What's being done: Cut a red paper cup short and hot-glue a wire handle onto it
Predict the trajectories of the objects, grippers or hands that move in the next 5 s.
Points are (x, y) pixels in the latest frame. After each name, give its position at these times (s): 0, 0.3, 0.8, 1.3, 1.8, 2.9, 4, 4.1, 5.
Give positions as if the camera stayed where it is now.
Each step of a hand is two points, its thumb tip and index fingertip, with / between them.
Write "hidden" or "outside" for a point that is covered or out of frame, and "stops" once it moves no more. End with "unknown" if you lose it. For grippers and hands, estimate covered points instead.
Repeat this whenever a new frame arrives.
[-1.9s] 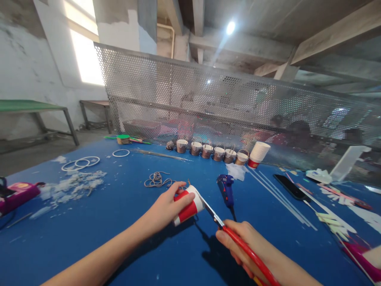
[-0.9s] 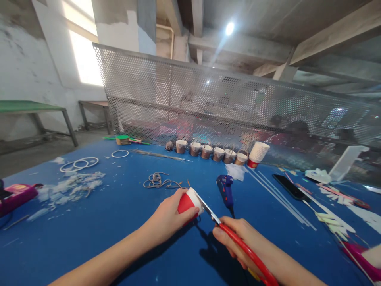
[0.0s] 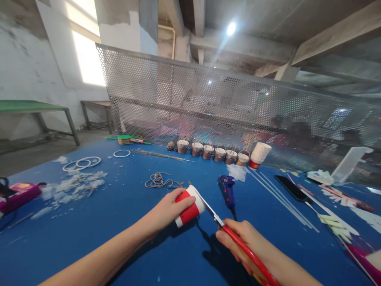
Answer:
red paper cup: (189, 207) (191, 209) (192, 207) (192, 207) (192, 206) (191, 206) (196, 210) stops
red-handled scissors: (231, 234) (231, 233) (230, 233) (231, 232) (231, 231) (230, 231) (245, 222) (245, 225) (246, 234)
white paper cup rim ring: hidden hidden hidden hidden (194, 189) (188, 186) (183, 191) (182, 191) (114, 166)
left hand: (195, 196)/(192, 196) (197, 203)/(194, 200) (199, 210)/(194, 200) (199, 212)/(195, 199) (197, 203)/(193, 192) (197, 208)/(194, 197) (173, 199)/(181, 195) (171, 198)/(174, 200) (117, 166)/(115, 160)
right hand: (212, 233)/(227, 246) (213, 231)/(228, 244) (213, 230)/(228, 244) (212, 229)/(225, 244) (211, 228)/(226, 242) (212, 228)/(227, 235) (233, 218)/(226, 224) (233, 222)/(225, 226) (232, 236)/(225, 237)

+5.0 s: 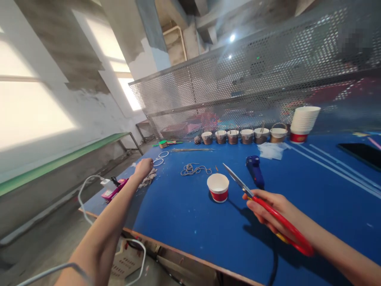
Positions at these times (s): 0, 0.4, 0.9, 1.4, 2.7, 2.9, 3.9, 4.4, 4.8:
red paper cup: (218, 188) (218, 188) (218, 176) (209, 179) (212, 185) stops
red-handled scissors: (260, 203) (259, 199) (266, 190) (254, 189) (252, 196) (253, 195) (252, 199) stops
left hand: (160, 162)/(158, 159) (212, 195)/(206, 168) (219, 177)/(219, 168) (206, 174)/(215, 168) (211, 180)/(218, 177) (211, 179)/(218, 177) (210, 183)/(219, 175) stops
right hand: (240, 202)/(243, 206) (241, 197)/(245, 204) (249, 189)/(250, 181) (248, 195)/(248, 175) (241, 199)/(246, 185) (242, 199)/(246, 184) (241, 207)/(247, 199) (242, 205)/(246, 197) (243, 207)/(247, 195)

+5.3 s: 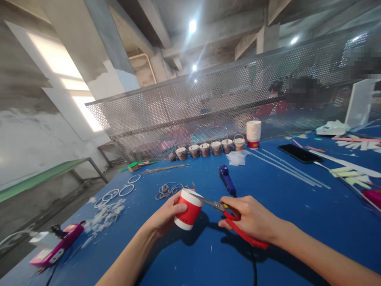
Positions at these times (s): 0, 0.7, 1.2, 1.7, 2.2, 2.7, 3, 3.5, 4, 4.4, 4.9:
red paper cup: (188, 210) (189, 210) (189, 210) (188, 203) (191, 208) (192, 209) (191, 204) (192, 204) stops
left hand: (188, 207)/(196, 195) (188, 209)/(195, 195) (189, 208)/(195, 194) (197, 207)/(194, 193) (199, 209)/(198, 201) stops
right hand: (220, 225)/(229, 219) (221, 225)/(225, 215) (219, 223)/(230, 219) (221, 220)/(218, 202) (220, 222)/(219, 204) (219, 223)/(221, 212) (221, 222)/(219, 203) (220, 220)/(220, 202) (220, 222)/(220, 205) (220, 225)/(221, 209) (218, 226)/(223, 215)

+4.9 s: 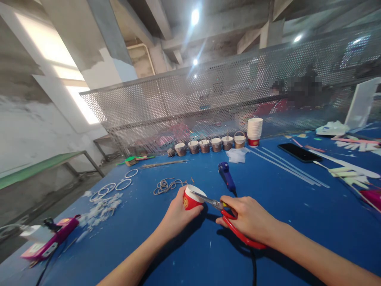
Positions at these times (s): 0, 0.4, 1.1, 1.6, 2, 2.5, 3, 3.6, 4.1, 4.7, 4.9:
left hand: (200, 206)/(193, 189) (201, 206)/(195, 190) (192, 203)/(191, 184) (197, 201)/(190, 184) stops
right hand: (218, 222)/(223, 211) (218, 221)/(221, 208) (219, 213)/(224, 210) (221, 214)/(220, 202) (220, 215)/(220, 202) (220, 216)/(220, 201) (220, 218)/(223, 205) (219, 218)/(224, 207) (218, 219)/(226, 211) (221, 213)/(222, 203) (220, 214)/(221, 203)

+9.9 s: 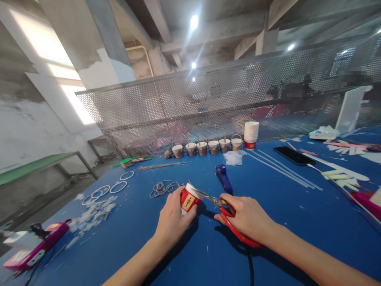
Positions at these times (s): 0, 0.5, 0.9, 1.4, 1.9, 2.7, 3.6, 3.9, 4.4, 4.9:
red-handled scissors: (224, 207) (224, 208) (224, 207) (224, 207) (224, 209) (223, 210) (226, 203) (226, 207) (226, 210) (228, 200)
left hand: (191, 205)/(186, 188) (192, 205)/(187, 190) (191, 205)/(186, 188) (192, 205)/(187, 189) (191, 205)/(188, 189) (191, 207)/(188, 191) (195, 204)/(192, 191) (195, 201)/(195, 193) (196, 204)/(195, 195) (196, 210)/(191, 189)
right hand: (218, 215)/(222, 209) (217, 217)/(222, 212) (219, 213)/(222, 205) (218, 214)/(222, 207) (216, 217)/(224, 216) (216, 216)/(223, 215) (219, 209)/(218, 201) (221, 214)/(217, 198) (220, 219)/(220, 207) (222, 204)/(222, 192)

